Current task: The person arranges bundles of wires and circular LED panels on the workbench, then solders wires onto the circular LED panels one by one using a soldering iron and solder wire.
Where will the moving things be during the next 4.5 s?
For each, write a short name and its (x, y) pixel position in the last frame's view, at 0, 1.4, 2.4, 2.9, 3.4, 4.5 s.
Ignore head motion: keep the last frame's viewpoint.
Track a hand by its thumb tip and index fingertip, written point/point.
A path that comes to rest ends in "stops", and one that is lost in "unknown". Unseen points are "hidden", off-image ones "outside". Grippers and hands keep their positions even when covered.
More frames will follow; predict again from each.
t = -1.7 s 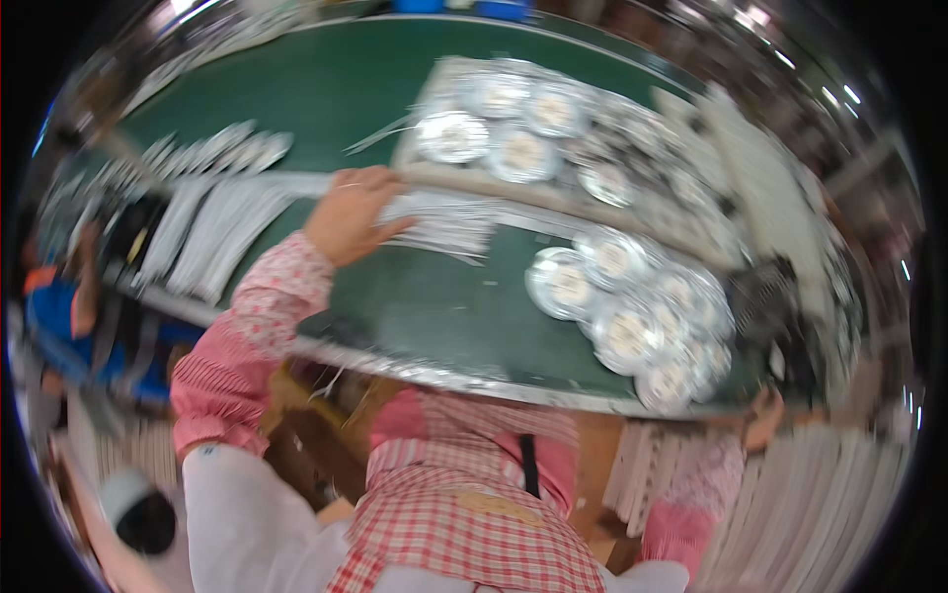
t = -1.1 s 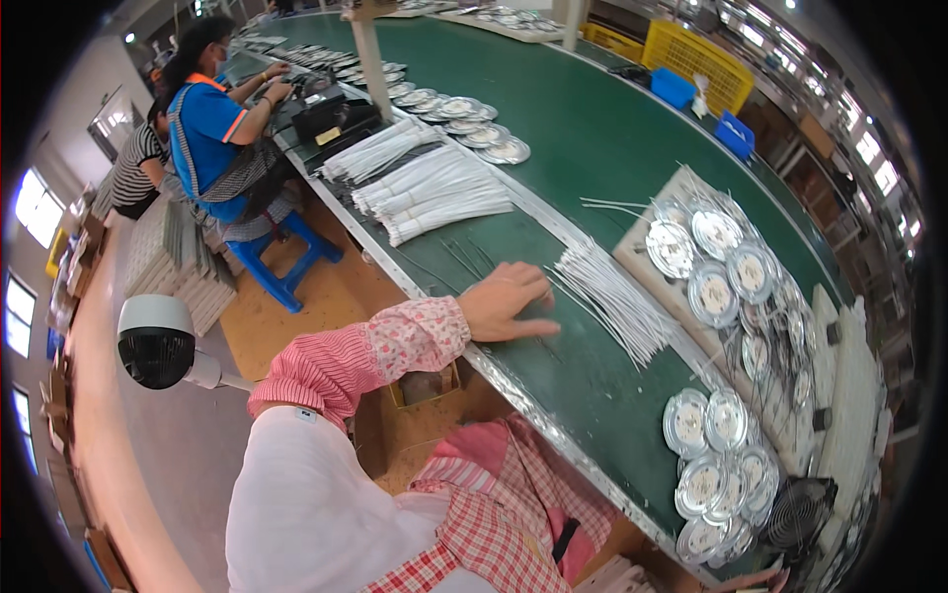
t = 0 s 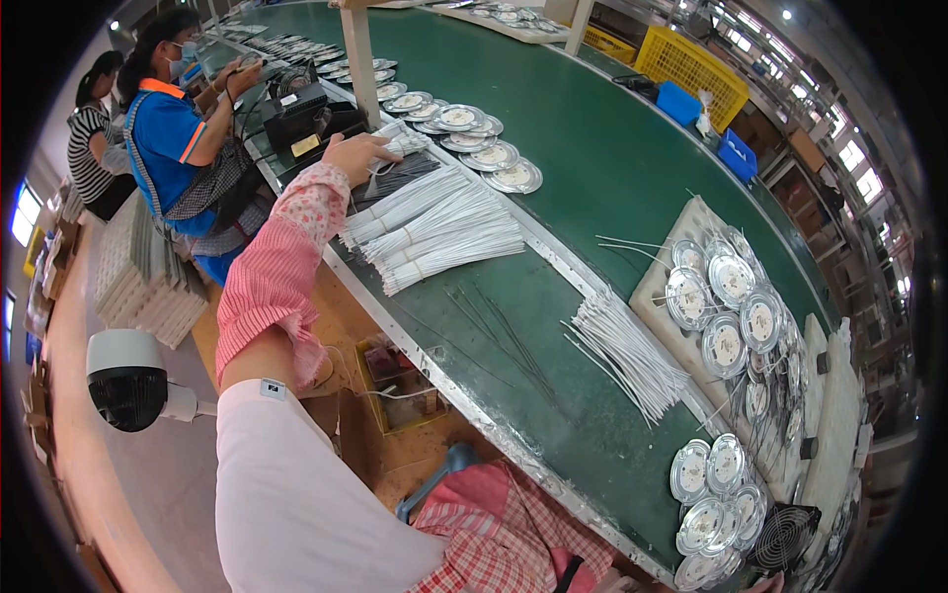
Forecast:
bundle of gray wires: (400, 175) (500, 265) (539, 343) (525, 372) stops
bundle of white wires: (391, 144) (360, 165) stops
bunch of round LED panels: (496, 160) (496, 160) (496, 160) (496, 160) (479, 133) (479, 111)
left hand: (357, 173)/(398, 164) (543, 229)/(503, 273) (537, 362)/(533, 330) (538, 313)/(535, 235) (513, 182)/(481, 124) (456, 132)/(483, 103)
right hand: (778, 576)/(786, 576) (666, 504)/(679, 494) outside outside (791, 543)/(806, 533) outside

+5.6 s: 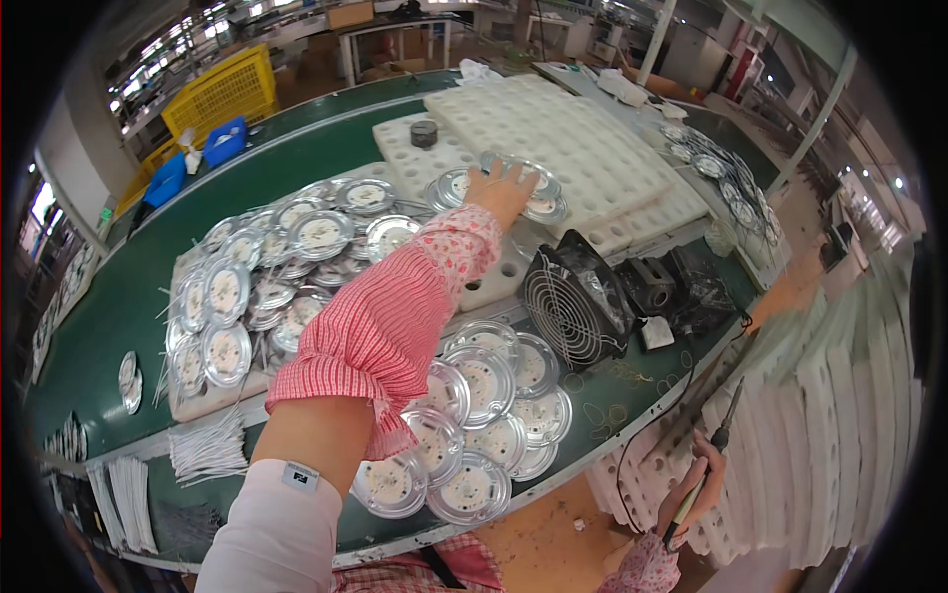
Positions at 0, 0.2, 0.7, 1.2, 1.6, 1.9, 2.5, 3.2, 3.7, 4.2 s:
soldering iron: (708, 463) (706, 463) (580, 461) (412, 511) (456, 507) (529, 502) (514, 491) (334, 503) (306, 477) (317, 505)
bunch of round LED panels: (501, 190) (516, 205) (499, 210) stops
pair of round LED panels: (130, 381) (130, 381) (130, 381) (130, 381) (136, 360) (152, 276) (447, 189) stops
round silver LED panel: (388, 479) (388, 479) (388, 479) (388, 479) (388, 479) (388, 479) (388, 479) (313, 475) (308, 488) (303, 503)
thin silver solder wire: hidden hidden hidden hidden hidden hidden hidden hidden (194, 526) (177, 506)
left hand: (502, 211)/(536, 172) (504, 246)/(540, 190) (304, 372)/(306, 354) (187, 432)/(182, 426) (141, 383)/(134, 376) (145, 314)/(146, 294) (392, 216)/(381, 195) (233, 543)/(221, 532) (225, 514)/(215, 504) (211, 497)/(207, 488)
right hand: (704, 458)/(699, 446) (701, 458)/(697, 446) (548, 479)/(561, 452) (392, 511)/(392, 511) (439, 501)/(437, 496) (513, 484)/(514, 479) (483, 498)/(484, 485) (343, 506)/(319, 503) (315, 520)/(285, 464) (308, 542)/(291, 476)

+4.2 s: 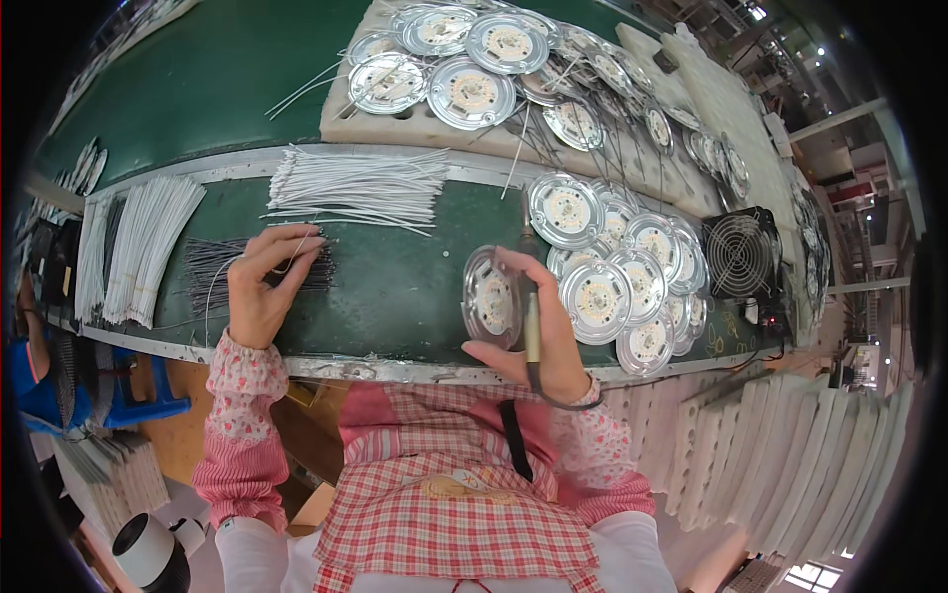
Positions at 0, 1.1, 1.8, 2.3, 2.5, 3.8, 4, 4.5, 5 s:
soldering iron: (530, 304) (475, 370) (467, 374) (470, 367) (510, 383) (552, 326) (544, 327) (542, 326) (532, 344)
round silver LED panel: (493, 298) (494, 293) (494, 293) (494, 293) (494, 293) (520, 337) (509, 340) (501, 333) (489, 346)
thin silver solder wire: (244, 256) (306, 314) (302, 325) (315, 333) (323, 330) (384, 302) (390, 314) (388, 303) (368, 324)
single gray wire: hidden (359, 288) (367, 297) (373, 294) (348, 286) (435, 325) (441, 329) (431, 328) (415, 341)
left hand: (314, 256)/(320, 240) (353, 318)/(374, 298) (357, 315)/(368, 302) (354, 318)/(364, 300) (289, 263)/(292, 252) (485, 333)/(490, 318) (479, 338)/(487, 323) (468, 329)/(476, 320) (453, 337)/(457, 327)
right hand: (470, 351)/(511, 259) (451, 361)/(446, 339) (447, 371)/(439, 355) (455, 359)/(446, 342) (476, 360)/(479, 335) (557, 391)/(521, 277) (505, 405)/(519, 280) (471, 410)/(522, 289) (461, 414)/(516, 301)

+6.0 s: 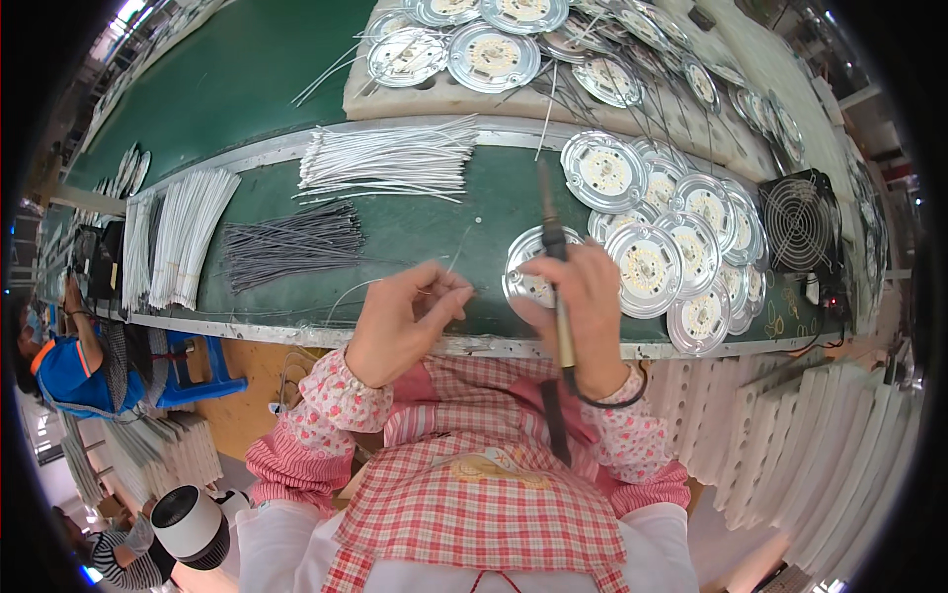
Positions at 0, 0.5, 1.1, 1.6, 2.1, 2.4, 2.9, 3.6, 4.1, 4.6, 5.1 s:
soldering iron: (557, 274) (594, 308) (549, 318) (565, 316) (568, 261) (555, 251) (580, 277) (577, 289) (554, 287) (540, 270) (620, 331)
round silver LED panel: (545, 274) (551, 274) (551, 274) (551, 274) (543, 274) (557, 290) (552, 294) (548, 302) (512, 304) (501, 281) (517, 274)
thin silver solder wire: (378, 280) (368, 248) (383, 250) (381, 248) (372, 246) (410, 262) (405, 260) (405, 301) (403, 303) (397, 252) (397, 252)
single gray wire: (430, 294) (430, 251) (451, 251) (443, 248) (443, 237) (475, 279) (466, 285) (399, 265) (397, 263) (381, 259) (369, 262)
left hand: (463, 298)/(460, 294) (445, 251)/(431, 253) (442, 252)/(435, 253) (438, 249)/(431, 249) (438, 241)/(443, 234) (503, 281)/(502, 275) (512, 291)/(510, 283) (503, 304)/(509, 292) (490, 303)/(496, 294) (509, 279)/(489, 269) (473, 268)/(463, 273)
right hand: (516, 296)/(530, 270) (574, 278)/(578, 255) (522, 298)/(516, 284) (532, 303)/(532, 278) (521, 326)/(553, 221) (607, 299)/(548, 228) (603, 325)/(545, 225) (597, 335)/(544, 235) (486, 383)/(542, 242) (483, 337)/(531, 230) (595, 313)/(595, 287)

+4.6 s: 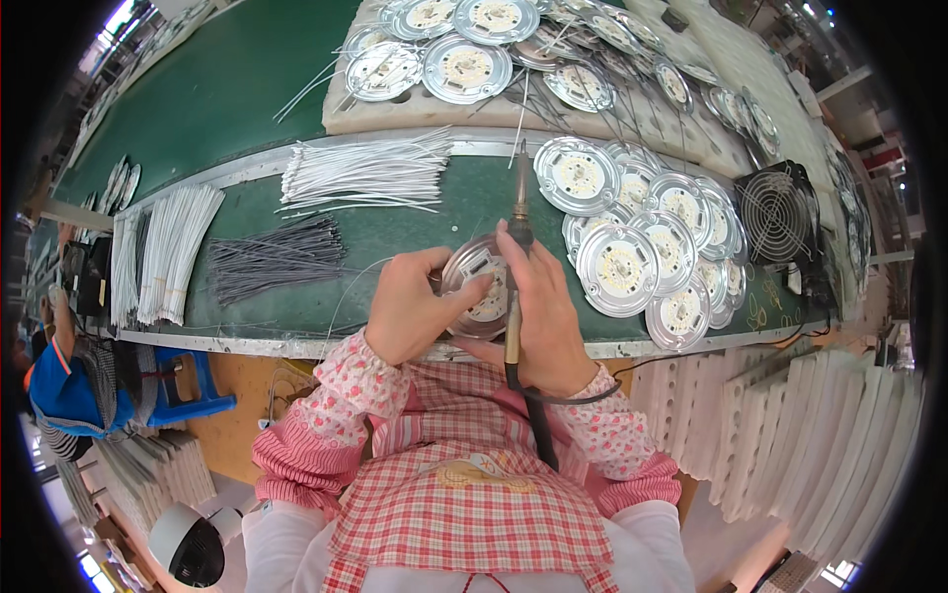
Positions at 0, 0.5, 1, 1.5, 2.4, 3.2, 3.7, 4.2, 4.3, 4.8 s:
soldering iron: (517, 274) (599, 331) (587, 337) (585, 333) (588, 317) (581, 313) (539, 309) (592, 288) (589, 282) (581, 279)
round silver LED panel: (480, 288) (496, 280) (496, 280) (496, 280) (496, 280) (496, 280) (505, 317) (542, 261) stops
thin silver solder wire: (378, 262) (378, 263) (399, 259) (400, 258) (406, 253) (391, 290) (336, 204) (342, 239) (388, 246) (406, 268)
single gray wire: (363, 270) (351, 273) (367, 275) (368, 274) (369, 275) (357, 281) (416, 273) (484, 265) (505, 269) (510, 293)
single white wire: hidden hidden hidden hidden hidden hidden hidden (419, 234) (431, 257) (430, 267)
left hand: (487, 285)/(468, 276) (452, 275)/(443, 281) (472, 303)/(459, 303) (474, 301)/(461, 303) (480, 293)/(470, 294) (451, 300)/(481, 272) (408, 214)/(414, 196) (470, 236)/(459, 225) (504, 266)/(499, 254) (506, 276)/(511, 261)
right hand: (465, 342)/(505, 235) (573, 314)/(572, 289) (567, 328)/(555, 310) (565, 331)/(553, 314) (576, 310)/(556, 304) (555, 308)/(551, 282) (498, 369)/(525, 283) (561, 284)/(577, 252) (556, 284)/(573, 252) (548, 291)/(566, 254)

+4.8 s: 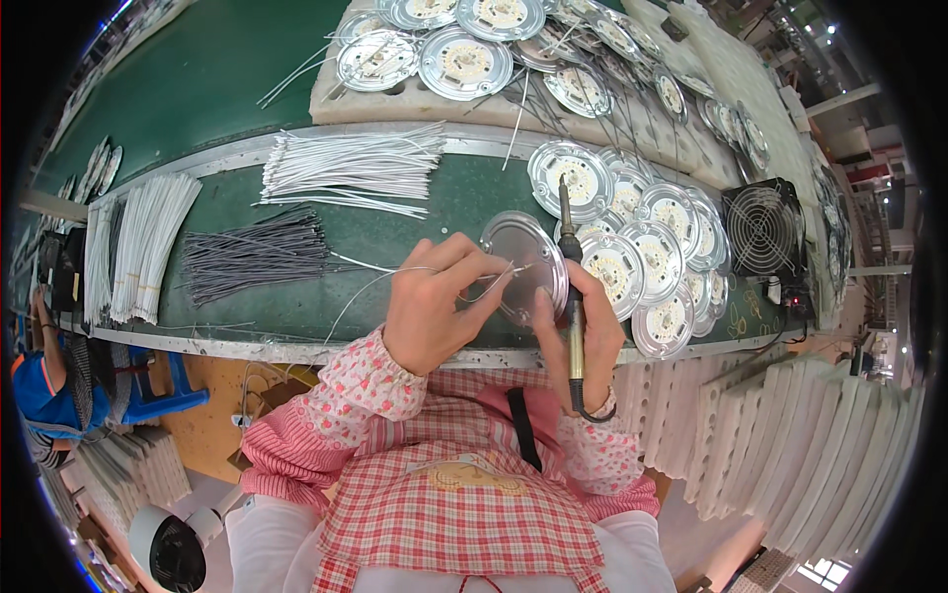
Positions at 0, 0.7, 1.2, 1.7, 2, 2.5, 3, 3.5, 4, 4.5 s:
soldering iron: (572, 289) (541, 257) (535, 281) (566, 348) (556, 348) (567, 333) (572, 339) (531, 272) (603, 243) (604, 183)
round silver LED panel: (524, 268) (499, 266) (477, 282) (475, 282) (475, 282) (475, 282) (475, 282) (478, 277) (531, 20) (509, 7)
thin silver solder wire: (393, 271) (382, 251) (375, 243) (378, 257) (387, 257) (394, 261) (377, 288) (358, 218) (372, 261) (316, 262)
single gray wire: (501, 301) hidden hidden (543, 220) (543, 220) (543, 220) (543, 220) hidden hidden hidden
single white wire: (419, 271) (368, 281) (344, 270) (348, 270) (351, 271) (357, 271) (348, 272) (316, 263) hidden hidden
left hand: (496, 283)/(503, 268) (476, 274)/(476, 263) (462, 249)/(437, 215) (448, 291)/(441, 282) (453, 291)/(449, 281) (462, 279)/(460, 272) (429, 306)/(469, 270) (466, 238)/(461, 212) (534, 13)/(512, 22) (369, 139)/(359, 138)
right hand: (538, 300)/(558, 263) (460, 320)/(537, 211) (485, 304)/(536, 238) (547, 338)/(535, 321) (537, 340)/(525, 321) (557, 319)/(535, 309) (544, 312)/(537, 292) (470, 336)/(518, 242) (533, 272)/(608, 211) (550, 201)/(622, 145)

